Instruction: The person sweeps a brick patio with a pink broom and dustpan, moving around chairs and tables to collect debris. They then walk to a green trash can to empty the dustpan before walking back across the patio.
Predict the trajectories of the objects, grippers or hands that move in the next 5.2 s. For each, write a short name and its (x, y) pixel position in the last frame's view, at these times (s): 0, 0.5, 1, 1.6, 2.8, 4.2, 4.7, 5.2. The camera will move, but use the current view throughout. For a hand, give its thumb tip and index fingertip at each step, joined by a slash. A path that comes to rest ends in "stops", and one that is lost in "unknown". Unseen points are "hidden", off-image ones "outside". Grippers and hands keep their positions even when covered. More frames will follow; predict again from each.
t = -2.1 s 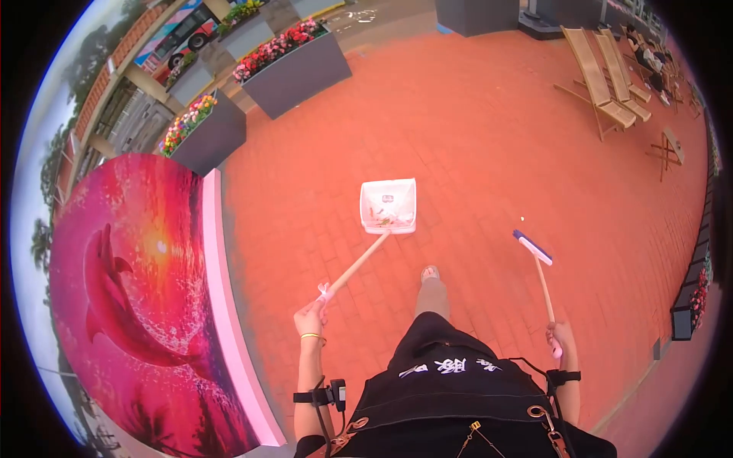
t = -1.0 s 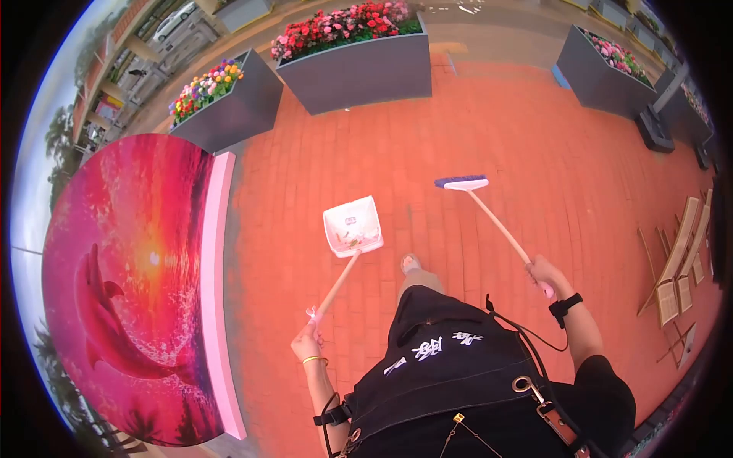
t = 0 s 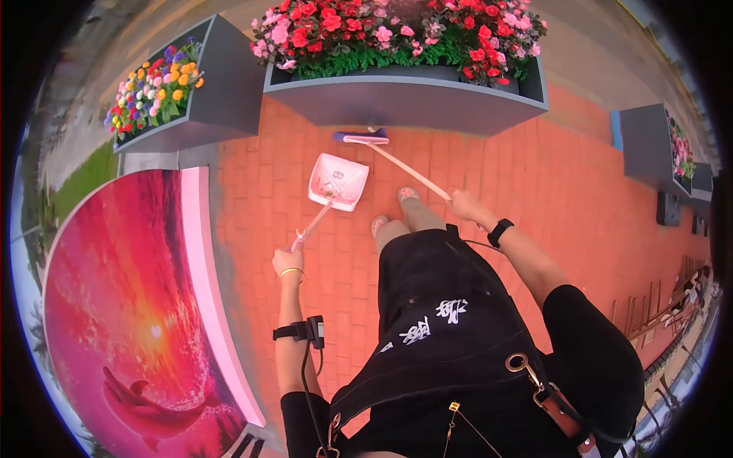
pink long-handled dustpan: (337, 185) (326, 144) (318, 143) (317, 152) (637, 264) (621, 392) (597, 421) (564, 457)
pink broom with purple bristles: (403, 166) (387, 148) (372, 153) (405, 172) (531, 347) (568, 375) (543, 414) (523, 440)
left hand: (298, 244)/(295, 255) (291, 174)/(285, 182) (284, 170)/(279, 178) (314, 196)/(310, 197) (619, 239)/(613, 239) (633, 372)/(634, 370) (604, 412)/(606, 410) (581, 444)/(581, 442)
right hand: (451, 205)/(456, 206) (436, 191)/(436, 188) (418, 190)/(423, 191) (480, 249)/(479, 251) (515, 347)/(514, 347) (559, 389)/(559, 387) (555, 417)/(556, 417) (509, 452)/(511, 452)

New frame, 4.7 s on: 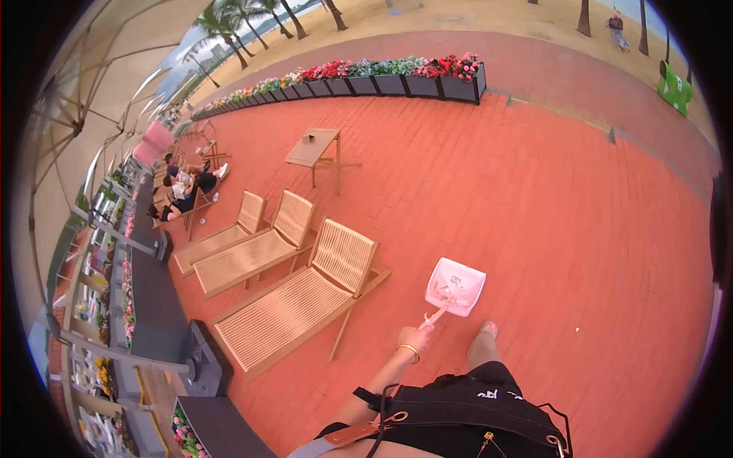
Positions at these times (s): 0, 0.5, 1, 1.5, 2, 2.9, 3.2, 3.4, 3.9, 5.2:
pink long-handled dustpan: (455, 290) (522, 143) (552, 78) (578, 51) (580, 37) (574, 38) (587, 44) (589, 39) (597, 38) (626, 46)
pink broom with purple bristles: (563, 407) (597, 298) (628, 141) (637, 106) (636, 102) (613, 86) (611, 64) (607, 54) (611, 61) (631, 71)
left hand: (433, 325)/(429, 336) (481, 167)/(482, 176) (533, 81)/(534, 83) (547, 36)/(548, 40) (562, 25)/(562, 27) (575, 41)/(575, 42) (576, 39)/(576, 40) (578, 33)/(577, 34) (587, 30)/(587, 31) (620, 36)/(620, 38)
right hand: (557, 419)/(555, 423) (628, 293)/(627, 293) (642, 162)/(639, 163) (639, 107)/(640, 109) (643, 104)/(643, 103) (625, 82)/(624, 84) (616, 67)/(614, 67) (609, 55)/(609, 55) (617, 64)/(617, 64) (633, 70)/(632, 70)

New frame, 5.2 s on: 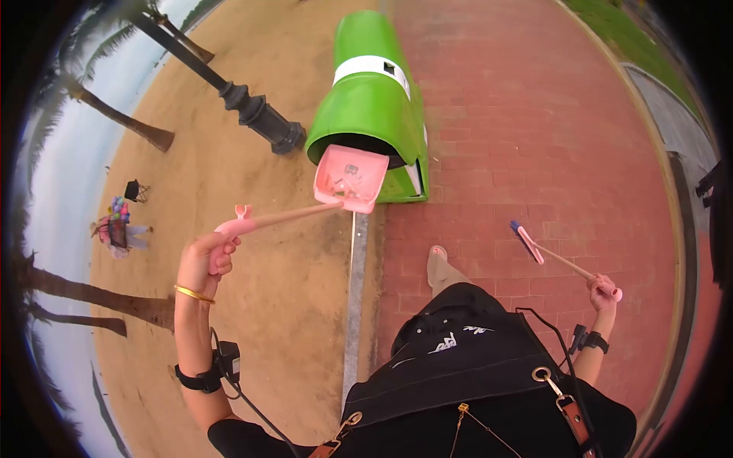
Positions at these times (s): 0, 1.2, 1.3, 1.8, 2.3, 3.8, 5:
pink long-handled dustpan: (349, 181) (338, 106) (343, 114) (350, 102) (352, 109) (431, 143) hidden
pink broom with purple bristles: (559, 259) (504, 228) (505, 239) (504, 258) (496, 243) (485, 353) outside
left hand: (221, 227)/(234, 227) outside/(276, 2) outside/(283, 3) outside outside (400, 58)/(390, 79) unknown
right hand: (600, 271)/(591, 273) (530, 252)/(525, 255) (530, 258)/(527, 262) (533, 279)/(530, 280) (529, 269)/(523, 271) (492, 398)/(488, 395) outside

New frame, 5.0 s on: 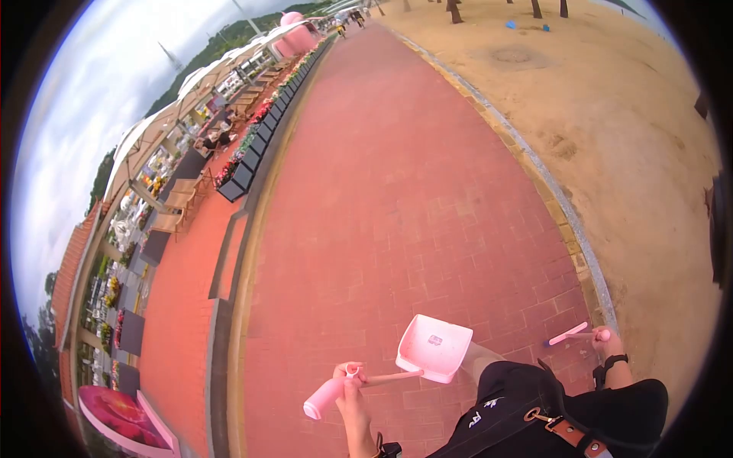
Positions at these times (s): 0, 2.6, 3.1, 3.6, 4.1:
pink long-handled dustpan: (433, 350) hidden hidden (147, 241) (142, 260)
pink broom with purple bristles: (578, 334) hidden hidden (168, 222) (165, 241)

